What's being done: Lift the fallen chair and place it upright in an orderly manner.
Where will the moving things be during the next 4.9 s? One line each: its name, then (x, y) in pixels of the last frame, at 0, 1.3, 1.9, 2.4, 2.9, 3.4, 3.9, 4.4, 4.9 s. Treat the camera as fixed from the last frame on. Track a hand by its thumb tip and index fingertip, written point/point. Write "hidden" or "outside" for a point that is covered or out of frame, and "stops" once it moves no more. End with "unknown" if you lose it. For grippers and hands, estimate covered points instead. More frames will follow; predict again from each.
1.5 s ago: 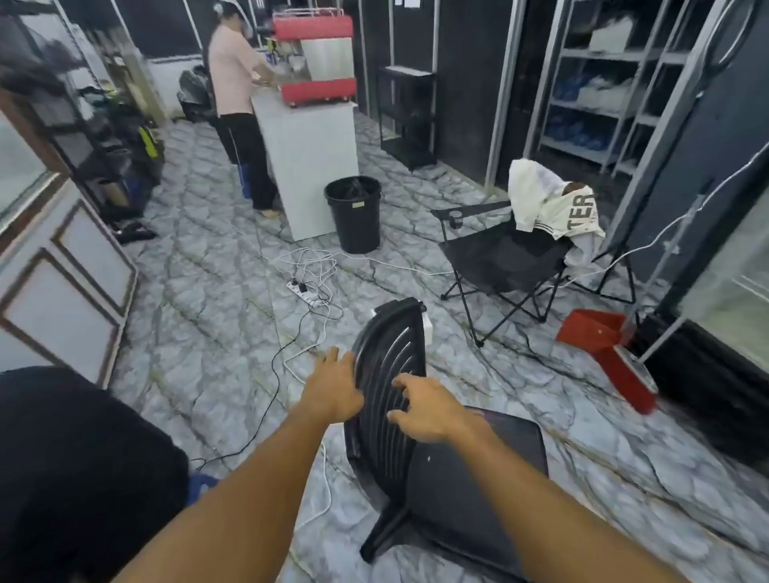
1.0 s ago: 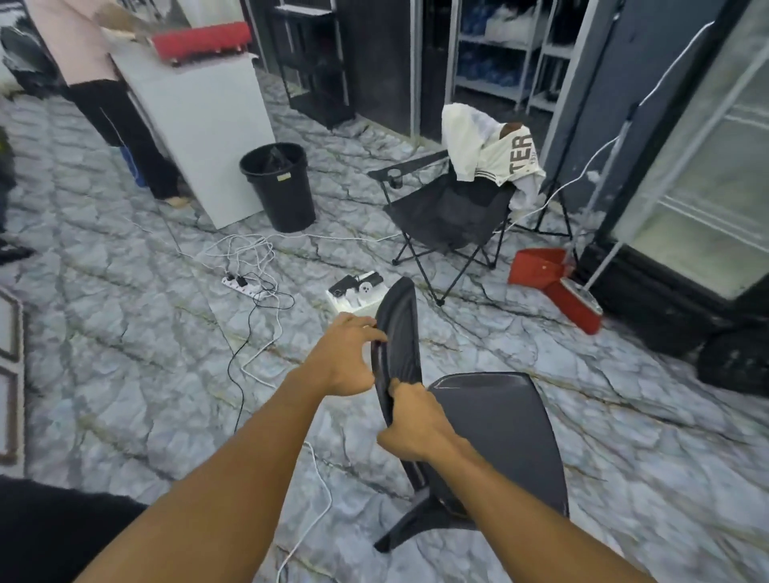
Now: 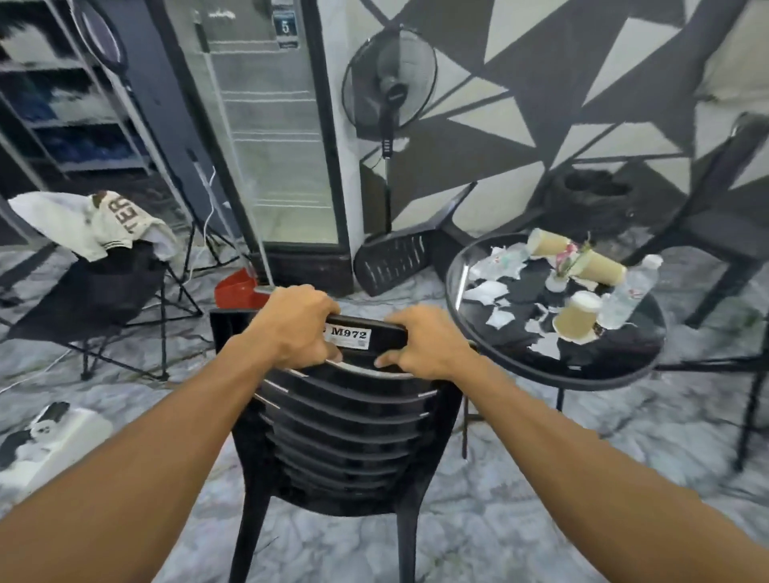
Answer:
black plastic chair: (342, 439) (623, 502) (613, 504) (601, 502) (595, 508) (557, 462) (557, 462) hidden hidden
left hand: (348, 355)/(333, 325) outside outside outside outside outside outside (765, 230)/(743, 222) (643, 174)/(634, 174)
right hand: (373, 363)/(382, 339) outside outside outside outside outside outside outside (662, 168)/(652, 169)

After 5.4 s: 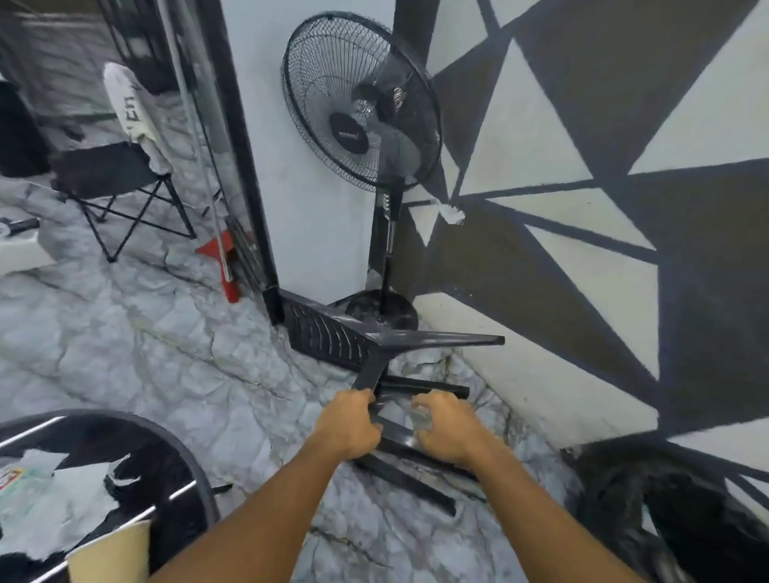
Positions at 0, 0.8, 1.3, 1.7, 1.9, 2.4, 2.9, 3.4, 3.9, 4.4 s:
black plastic chair: (379, 367) (371, 364) (370, 351) (364, 339) (373, 345) (378, 394) (377, 417) (384, 390) (389, 368) (410, 386)
left hand: (380, 424)/(375, 406) (382, 382)/(360, 374) (378, 377)/(366, 371) (382, 378)/(362, 370) (384, 400)/(364, 377) (395, 494)/(382, 463) (391, 531)/(372, 497) (428, 315)/(412, 309) (420, 275)/(414, 275) (420, 315)/(415, 309)
right hand: (418, 431)/(411, 405) (385, 376)/(364, 366) (386, 364)/(374, 353) (387, 367)/(376, 349) (397, 389)/(376, 358) (409, 448)/(386, 434) (488, 338)/(459, 315) (403, 276)/(394, 229) (415, 247)/(399, 253) (410, 289)/(395, 276)

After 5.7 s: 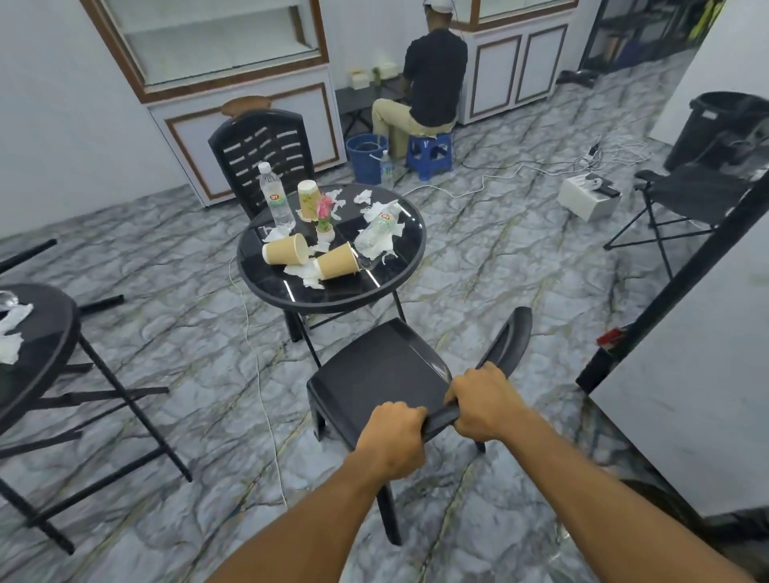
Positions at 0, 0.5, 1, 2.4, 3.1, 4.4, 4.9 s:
black plastic chair: (408, 397) (428, 408) (438, 422) stops
left hand: (414, 436)/(414, 430) (473, 467)/(441, 462) (361, 404)/(361, 395) (131, 234)/(143, 230) (120, 146)/(126, 142) outside outside
right hand: (465, 411)/(464, 416) (483, 444)/(484, 439) (352, 477)/(377, 462) (158, 175)/(164, 172) (135, 136)/(141, 137) outside outside

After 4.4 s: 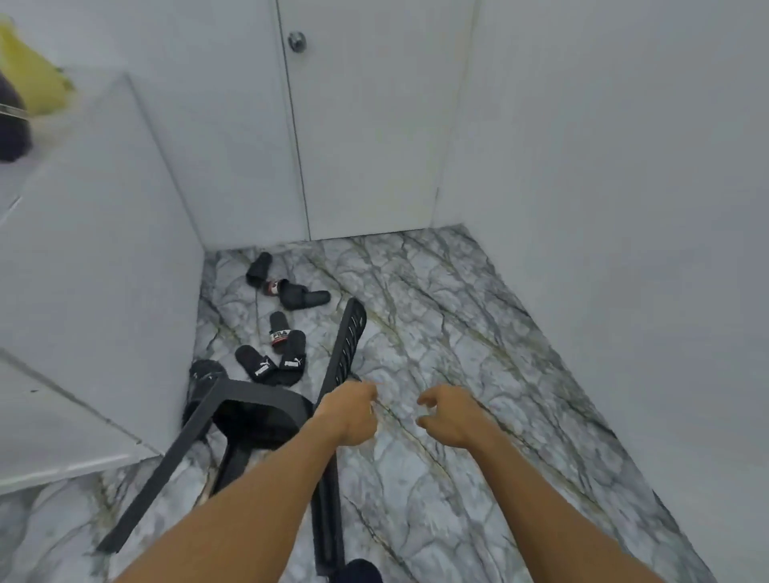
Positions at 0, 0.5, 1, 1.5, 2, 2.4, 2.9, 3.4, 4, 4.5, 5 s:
black plastic chair: (288, 421) (288, 421) (303, 420) (302, 421) (248, 397) (219, 439) outside outside outside outside outside
left hand: (369, 416)/(377, 397) (328, 338)/(324, 334) (338, 340)/(328, 336) (336, 341)/(337, 339) (267, 329)/(264, 330) (214, 361)/(187, 372) outside outside outside outside outside
right hand: (416, 419)/(418, 401) (355, 331)/(353, 325) (344, 330)/(331, 326) (342, 321)/(336, 322) (278, 278)/(276, 282) (234, 331)/(213, 327) outside/(92, 570) outside outside outside outside

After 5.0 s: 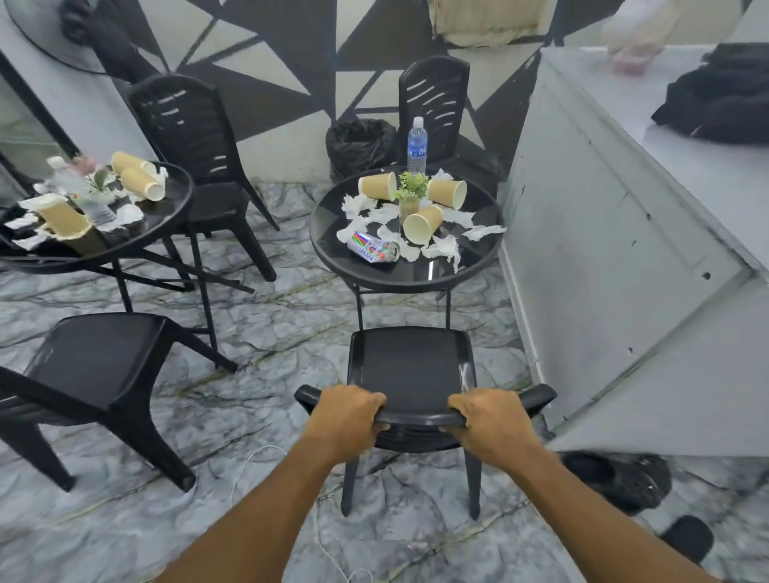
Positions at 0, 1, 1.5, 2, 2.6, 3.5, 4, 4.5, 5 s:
black plastic chair: (207, 186) (207, 186) (207, 186) (207, 186) (207, 186) (201, 160) (193, 134) (189, 122) (180, 101)
black plastic chair: (412, 403) (417, 430) stops
left hand: (386, 418)/(372, 414) (115, 266)/(133, 249) (169, 167)/(173, 165) (199, 114)/(202, 113) (202, 73)/(198, 74) (176, 60)/(168, 74) (192, 72)/(189, 64) (191, 78)/(190, 82) (179, 78)/(184, 75)
right hand: (447, 435)/(466, 422) (174, 251)/(192, 241) (197, 165)/(204, 163) (214, 110)/(218, 109) (212, 65)/(206, 66) (165, 79)/(168, 87) (171, 72)/(175, 80) (168, 77)/(176, 84) (165, 76)/(170, 84)

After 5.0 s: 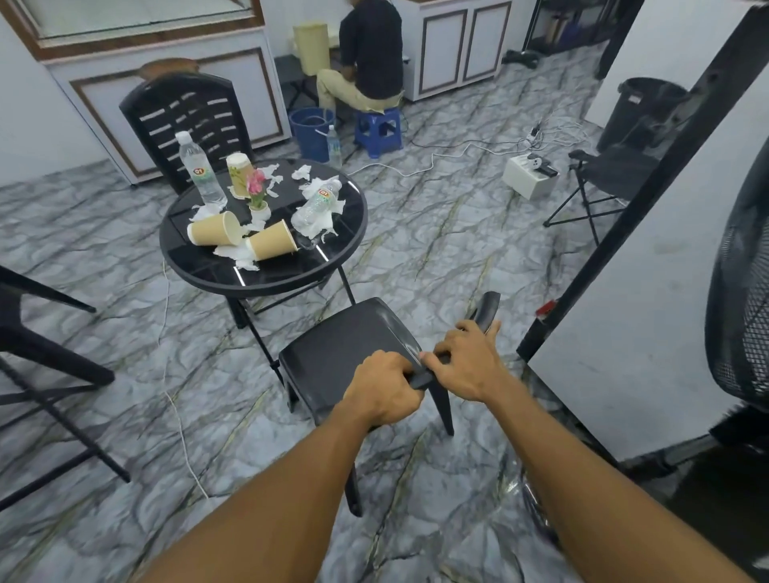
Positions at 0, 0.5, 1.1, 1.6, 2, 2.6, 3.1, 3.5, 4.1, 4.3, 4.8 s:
black plastic chair: (379, 367) (322, 350) stops
left hand: (413, 388)/(398, 395) (290, 386)/(280, 400) outside outside unknown
right hand: (422, 351)/(441, 373) (319, 370)/(333, 381) outside outside unknown

